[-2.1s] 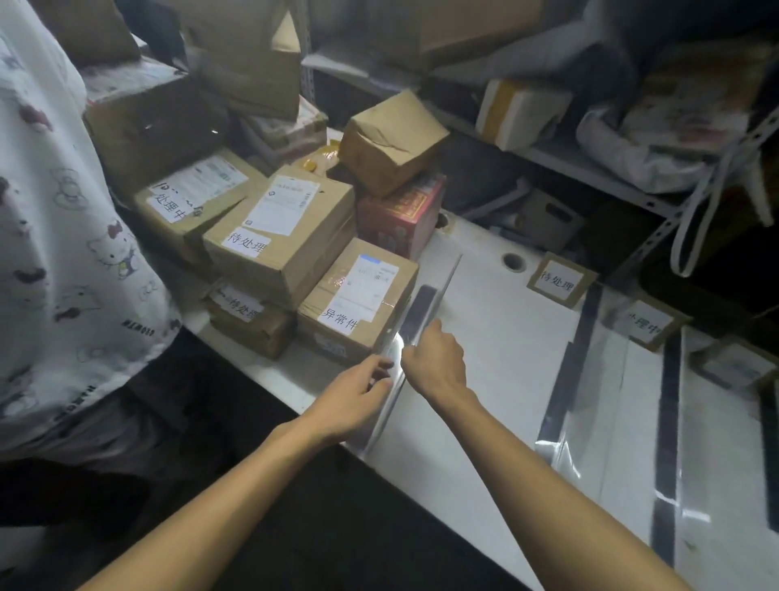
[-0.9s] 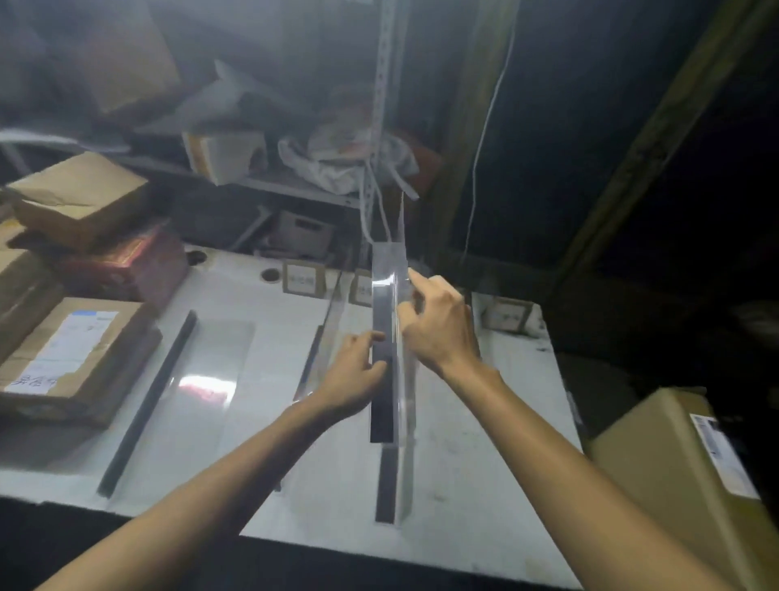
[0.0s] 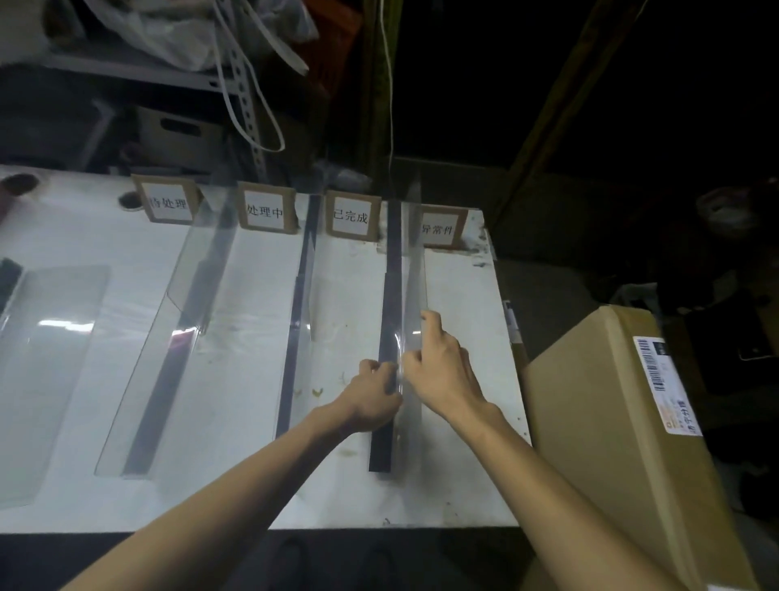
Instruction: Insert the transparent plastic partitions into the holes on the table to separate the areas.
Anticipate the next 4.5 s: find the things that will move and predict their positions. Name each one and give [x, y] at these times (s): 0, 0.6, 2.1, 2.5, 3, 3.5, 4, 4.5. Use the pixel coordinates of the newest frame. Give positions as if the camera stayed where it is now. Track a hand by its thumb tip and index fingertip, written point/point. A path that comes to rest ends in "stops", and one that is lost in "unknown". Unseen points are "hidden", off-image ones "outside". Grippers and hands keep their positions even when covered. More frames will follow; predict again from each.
clear plastic partition with black strip: [39, 378] [39, 378] [28, 389] [24, 381] outside [102, 299] [334, 237] [490, 194]
left hand: [394, 395]/[395, 375] [390, 405]/[393, 384] outside outside outside [42, 314]/[60, 291] [298, 248]/[292, 233] [472, 218]/[467, 193]
right hand: [410, 348]/[421, 311] [418, 359]/[427, 325] [15, 367]/[75, 335] [46, 346]/[64, 343] [26, 299]/[11, 291] [159, 231]/[146, 223] [384, 162]/[376, 141] [541, 137]/[538, 120]

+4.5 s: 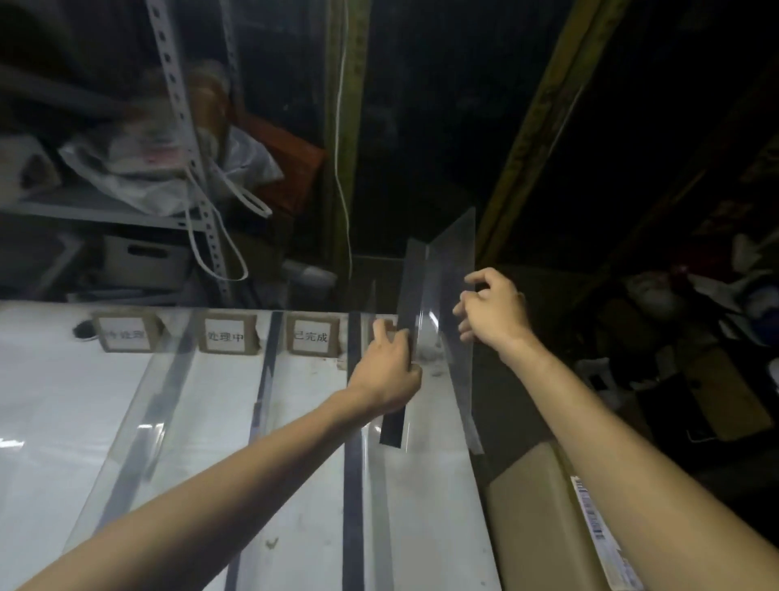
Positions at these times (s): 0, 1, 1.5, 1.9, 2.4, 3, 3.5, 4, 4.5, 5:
clear plastic partition with black strip: [431, 339] [443, 379] [443, 380] [443, 381] [445, 377] [440, 385] stops
left hand: [416, 361]/[411, 333] [436, 414]/[436, 396] [445, 413]/[439, 401] [451, 420]/[439, 415] [447, 397]/[441, 384] [152, 359]/[182, 349] outside outside outside outside
right hand: [469, 290]/[465, 274] [457, 340]/[454, 329] [452, 341]/[450, 332] [454, 342]/[448, 331] [455, 328]/[460, 320] [154, 313]/[158, 323] outside outside/[17, 457] outside/[11, 432] outside

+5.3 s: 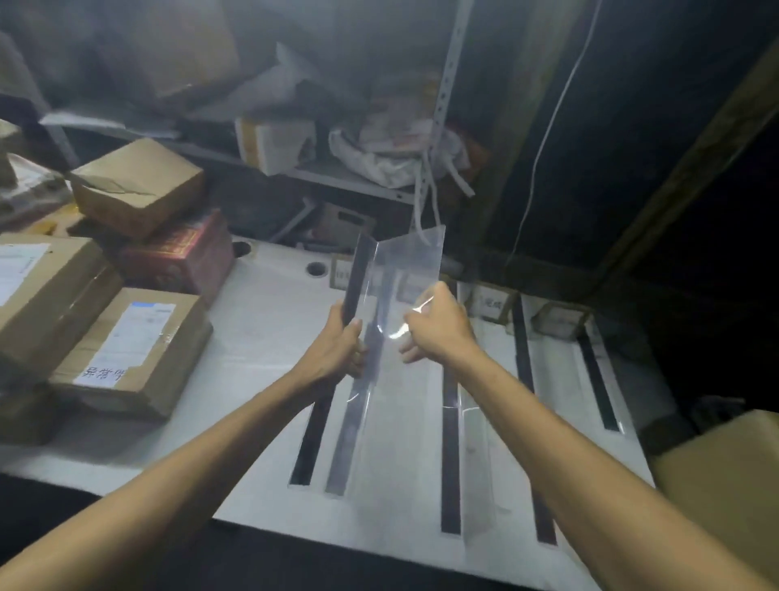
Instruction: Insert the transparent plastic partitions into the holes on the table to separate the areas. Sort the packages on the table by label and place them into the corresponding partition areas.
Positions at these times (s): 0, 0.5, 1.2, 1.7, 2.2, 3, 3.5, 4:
clear plastic partition with black strip: [369, 356] [652, 374] [650, 466] [647, 475] stops
flat cardboard box with blue-marked label: [131, 350] [131, 350] [131, 350] [131, 350] [131, 350] [131, 350] [131, 350] [148, 338]
left hand: [357, 316]/[357, 307] [631, 364]/[617, 314] [644, 478]/[630, 454] [641, 484]/[623, 468] [629, 399]/[623, 389] [138, 392]/[171, 385] [67, 329]/[93, 324] [118, 335]/[121, 313]
right hand: [416, 314]/[417, 305] [700, 291]/[690, 287] [674, 415]/[665, 407] [669, 417]/[662, 410] [616, 354]/[615, 353] [233, 349]/[235, 363] [164, 309]/[163, 316] [157, 328]/[188, 329]

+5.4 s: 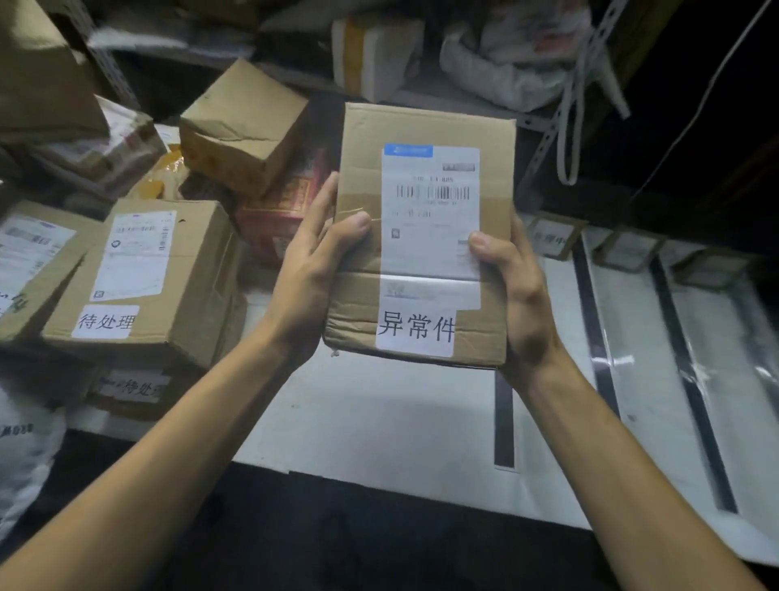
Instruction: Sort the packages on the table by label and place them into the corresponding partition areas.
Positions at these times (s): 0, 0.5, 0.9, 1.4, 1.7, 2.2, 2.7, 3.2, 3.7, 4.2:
flat cardboard box with blue-marked label: [421, 235] [583, 300] [681, 316] outside outside outside outside outside outside outside
left hand: [373, 222]/[351, 184] [569, 282]/[552, 243] [704, 303]/[628, 260] outside/[758, 209] outside outside outside outside/[771, 293] outside [676, 273]/[678, 274]
right hand: [464, 243]/[474, 202] [662, 310]/[649, 256] outside/[760, 272] outside outside outside outside [754, 319]/[770, 277] outside [733, 244]/[697, 257]

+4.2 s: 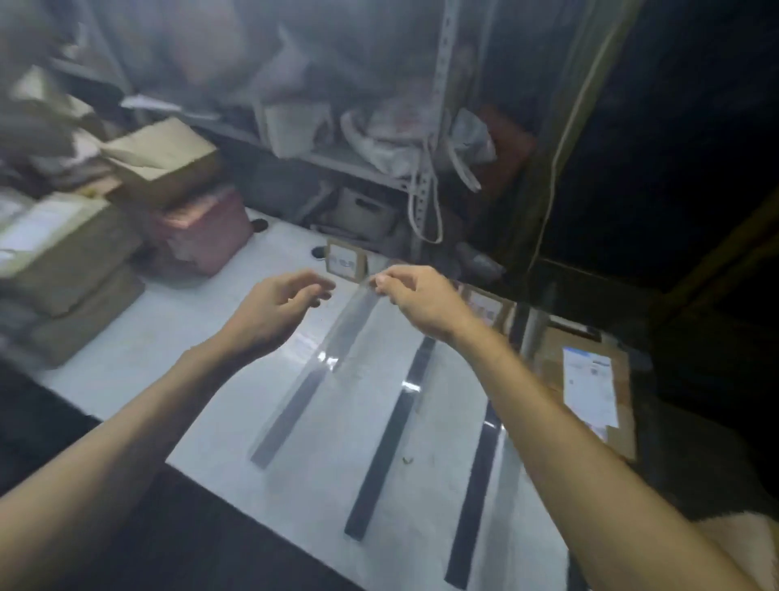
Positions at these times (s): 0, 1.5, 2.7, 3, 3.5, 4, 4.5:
small cardboard box with orange tape: [161, 163] [157, 132] [187, 245] [268, 289] [348, 401] [404, 306] [432, 322]
left hand: [318, 286]/[335, 292] [132, 136]/[135, 134] [160, 217]/[181, 210] [241, 270]/[258, 240] [353, 376]/[397, 315] [372, 284]/[366, 254] [427, 289]/[427, 265]
right hand: [376, 274]/[368, 284] [143, 150]/[198, 155] [184, 259]/[236, 229] [278, 307]/[323, 267] [395, 347]/[409, 304] [455, 325]/[466, 335] [448, 348]/[497, 314]

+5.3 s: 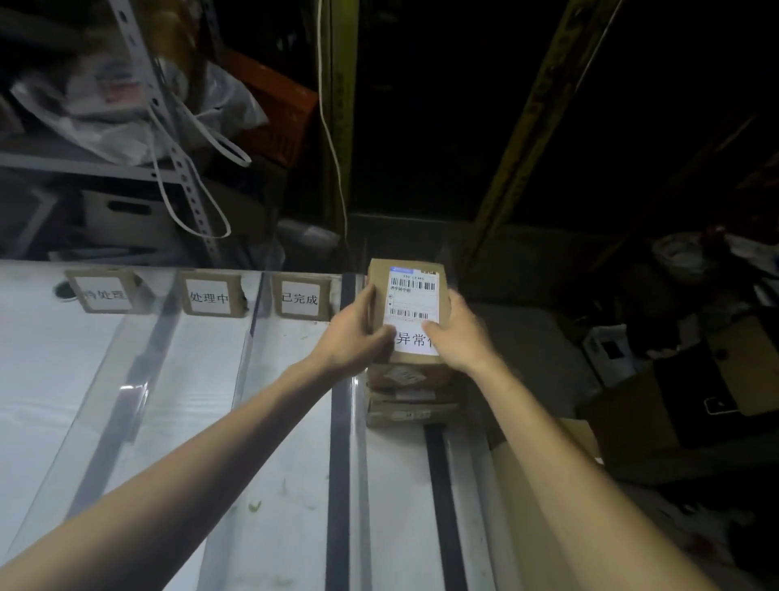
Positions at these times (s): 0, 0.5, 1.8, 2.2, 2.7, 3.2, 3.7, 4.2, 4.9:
left hand: [394, 326]/[377, 276] [320, 304]/[320, 279] outside outside outside outside outside outside outside
right hand: [427, 321]/[437, 290] [345, 285]/[337, 275] outside outside outside outside outside outside outside

